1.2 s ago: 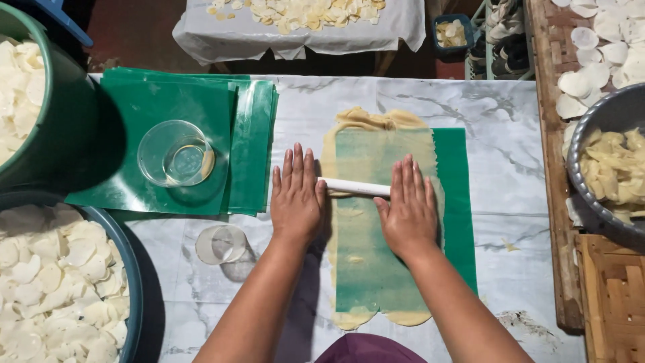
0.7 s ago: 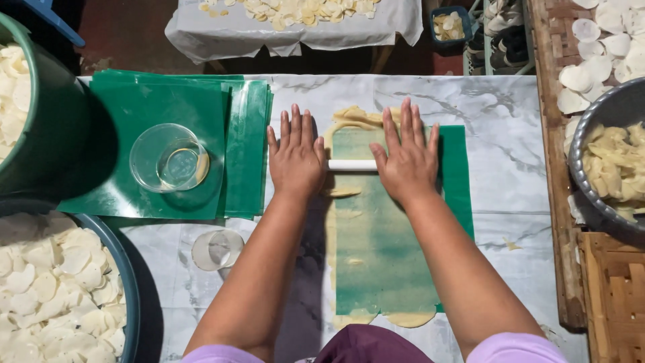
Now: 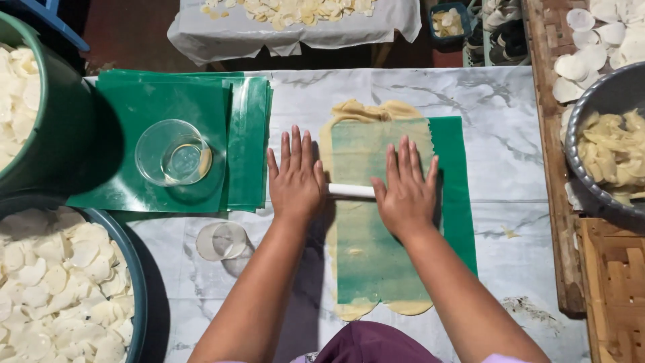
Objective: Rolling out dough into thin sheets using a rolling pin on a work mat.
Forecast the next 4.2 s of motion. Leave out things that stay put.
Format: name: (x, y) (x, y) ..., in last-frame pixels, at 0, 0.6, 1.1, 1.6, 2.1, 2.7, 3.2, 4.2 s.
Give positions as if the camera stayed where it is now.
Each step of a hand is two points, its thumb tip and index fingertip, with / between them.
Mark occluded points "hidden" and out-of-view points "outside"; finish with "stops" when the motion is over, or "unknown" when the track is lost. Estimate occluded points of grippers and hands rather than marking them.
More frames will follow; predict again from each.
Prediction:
white rolling pin: (353, 191) (351, 187) (346, 198) (358, 207) (359, 189) (358, 214) (355, 220) (353, 267)
left hand: (321, 164)/(307, 134) (319, 160)/(306, 131) (314, 185)/(301, 160) (326, 204)/(315, 177) (327, 162)/(315, 133) (328, 183)/(316, 149) (324, 197)/(314, 167) (320, 251)/(310, 220)
right hand: (371, 179)/(389, 147) (371, 172)/(389, 141) (363, 197)/(388, 164) (377, 214)/(402, 181) (379, 160)/(399, 129) (378, 173)/(392, 143) (378, 203)/(396, 173) (377, 255)/(397, 222)

